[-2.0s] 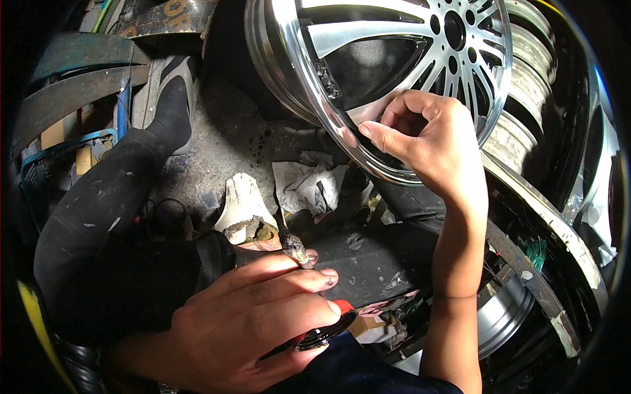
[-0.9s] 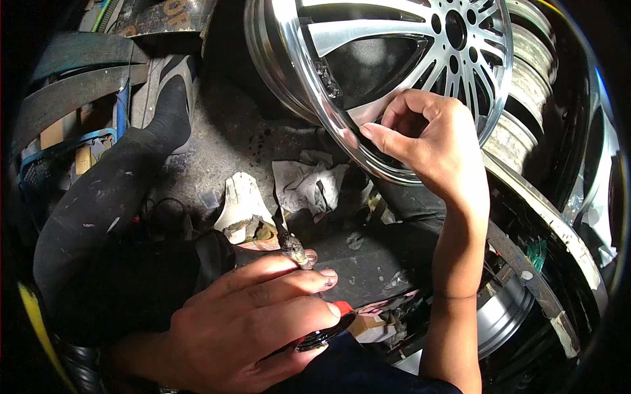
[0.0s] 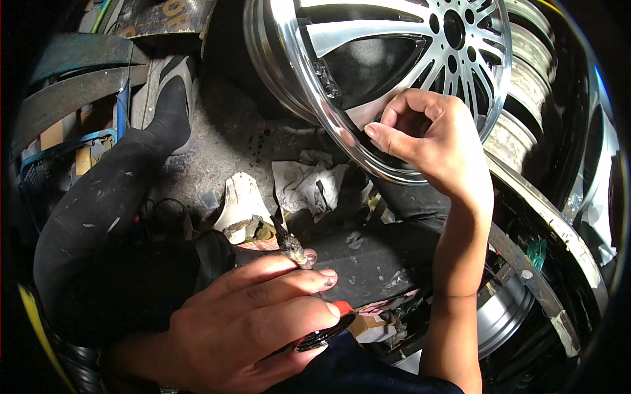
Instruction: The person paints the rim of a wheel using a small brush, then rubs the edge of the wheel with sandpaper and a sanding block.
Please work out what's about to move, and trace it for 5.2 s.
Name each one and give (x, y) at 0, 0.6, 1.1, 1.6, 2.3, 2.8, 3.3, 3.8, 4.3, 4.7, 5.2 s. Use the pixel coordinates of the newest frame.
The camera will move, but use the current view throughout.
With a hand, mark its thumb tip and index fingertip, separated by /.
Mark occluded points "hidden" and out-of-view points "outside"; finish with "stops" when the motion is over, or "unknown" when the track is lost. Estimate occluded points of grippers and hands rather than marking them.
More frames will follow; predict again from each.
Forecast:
red cap of black paint: (323, 328) (324, 327) (322, 328) (322, 329) (322, 328) (320, 323) (316, 300) (333, 302) (355, 316) (329, 248) (301, 200)
small paint brush: (290, 245) (289, 245) (290, 246) (290, 246) (287, 246) (285, 239) (289, 224) (330, 249) (399, 244) (482, 211) (478, 212)
small brown sandpaper scrap: (379, 146) hidden hidden hidden hidden (382, 142) (398, 142) hidden hidden hidden hidden
left hand: (321, 349)/(317, 317) (319, 351)/(319, 316) (318, 351)/(317, 318) (316, 351)/(316, 317) (317, 350)/(316, 316) (313, 345)/(321, 307) (310, 321)/(323, 278) (318, 323)/(344, 286) (331, 328)/(375, 308) (316, 271)/(338, 226) (291, 218)/(310, 188)
right hand: (376, 130)/(389, 128) (373, 128)/(387, 128) (369, 127)/(383, 126) (369, 127)/(383, 127) (369, 129)/(383, 126) (389, 128)/(394, 129) (419, 133)/(416, 134) (446, 232)/(439, 207) (399, 283)/(393, 260) (472, 239)/(466, 232) (460, 242)/(460, 237)

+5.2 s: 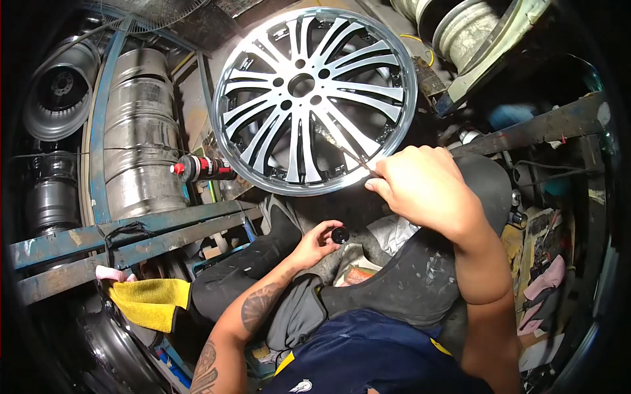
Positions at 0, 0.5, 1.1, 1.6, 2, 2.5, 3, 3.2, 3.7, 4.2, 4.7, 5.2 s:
red cap of black paint: (339, 234) (346, 220) hidden hidden hidden hidden hidden hidden hidden hidden hidden hidden
small paint brush: (353, 158) (366, 142) (375, 130) (334, 227) (359, 212) hidden hidden hidden hidden hidden hidden hidden
left hand: (339, 248)/(343, 225) (347, 226)/(350, 211) (349, 223)/(349, 213) (341, 217)/(341, 209) (284, 227)/(286, 222) (248, 301)/(202, 294) (269, 305)/(235, 266) (274, 292)/(268, 262) (247, 264)/(242, 266) (245, 264)/(241, 264) (235, 272)/(231, 269) (238, 280)/(233, 275)
right hand: (379, 186)/(393, 181) (392, 175)/(406, 175) (379, 166)/(398, 164) (347, 239)/(356, 233) (371, 223)/(374, 221) (337, 209)/(340, 198) (324, 200)/(328, 194) (317, 206)/(315, 207) (317, 280)/(319, 254) (307, 273)/(306, 257) stops

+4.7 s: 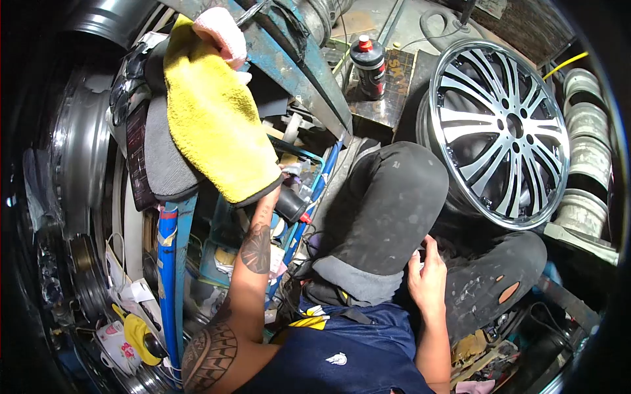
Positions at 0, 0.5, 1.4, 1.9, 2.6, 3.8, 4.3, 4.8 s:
black bottle with red nozzle: (289, 203) (289, 203) (289, 203) (291, 207) (266, 240) stops
left hand: (283, 171)/(281, 165) (286, 183)/(285, 174) (332, 201)/(328, 209) (282, 191)/(261, 192) (321, 241)/(313, 233) (351, 368)/(362, 363) (401, 357)/(395, 335) outside
right hand: (417, 252)/(425, 234) (414, 253)/(422, 233) (414, 258)/(424, 236) (413, 258)/(424, 236) (414, 260)/(425, 237) (410, 264)/(414, 265) (408, 266)/(414, 265) (411, 263)/(416, 260)

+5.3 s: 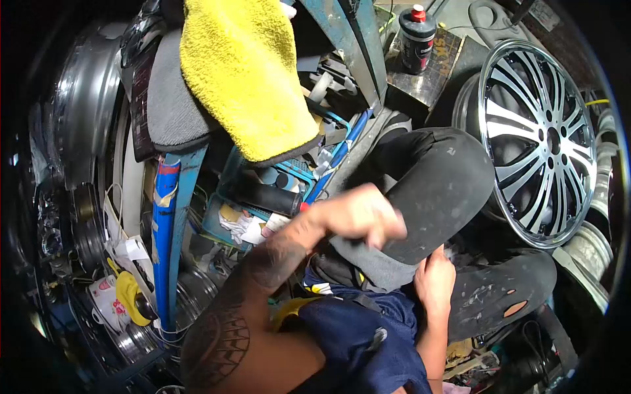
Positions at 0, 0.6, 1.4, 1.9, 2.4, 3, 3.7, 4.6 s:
yellow-gray sandpaper with sanding block: hidden hidden hidden hidden (415, 245) (505, 254) (511, 221) (512, 223)
left hand: (387, 229)/(385, 244) (312, 153)/(306, 136) (275, 138)/(272, 128) (279, 134)/(277, 124) (409, 265)/(405, 226) (464, 348)/(471, 344) (462, 340)/(469, 326) (464, 322)/(478, 310)
right hand: (426, 257)/(436, 239) (427, 254)/(432, 242) (428, 254)/(436, 239) (432, 254)/(437, 243) (417, 281)/(422, 253) (496, 252)/(500, 259) (498, 229)/(513, 216) (499, 235)/(510, 215)

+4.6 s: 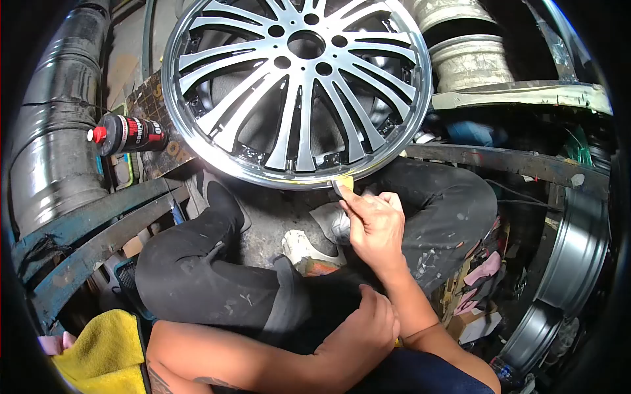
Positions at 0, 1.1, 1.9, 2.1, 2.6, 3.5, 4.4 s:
yellow-gray sandpaper with sanding block: (343, 185) (340, 186) (323, 189) (346, 186) (349, 183) (336, 188) (318, 187)
left hand: (380, 331)/(387, 304) (387, 327)/(387, 306) (387, 329)/(386, 312) (387, 330)/(386, 313) (391, 336)/(393, 317) (379, 340)/(386, 320) (370, 344)/(386, 319)
right hand: (343, 209)/(330, 185) (347, 211)/(331, 185) (339, 214)/(318, 189) (344, 212)/(324, 188) (350, 211)/(330, 186) (335, 210)/(320, 191) (329, 210)/(314, 191)

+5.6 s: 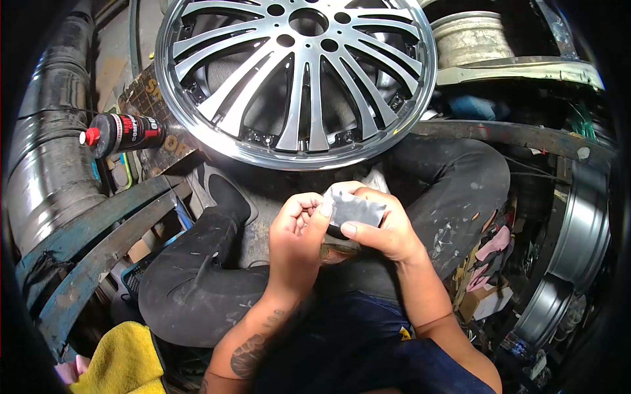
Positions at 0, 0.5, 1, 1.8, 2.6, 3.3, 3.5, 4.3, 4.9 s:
yellow-gray sandpaper with sanding block: (353, 210) (364, 177) (351, 170) (338, 170) (327, 174) (356, 169) (334, 175) (332, 177) (431, 162)
left hand: (327, 204)/(327, 202) (380, 296)/(366, 291) (418, 341)/(409, 336) (433, 333)/(436, 320) (446, 314)/(444, 305) (446, 311)/(447, 299) (444, 312)/(447, 300) (431, 319)/(434, 314) (374, 225)/(375, 192)
right hand: (347, 229)/(349, 216) (350, 190)/(360, 173) (345, 188)/(346, 169) (341, 184)/(338, 169) (335, 190)/(329, 171) (349, 186)/(344, 170) (339, 188)/(337, 174) (338, 190)/(335, 178) (406, 172)/(419, 178)

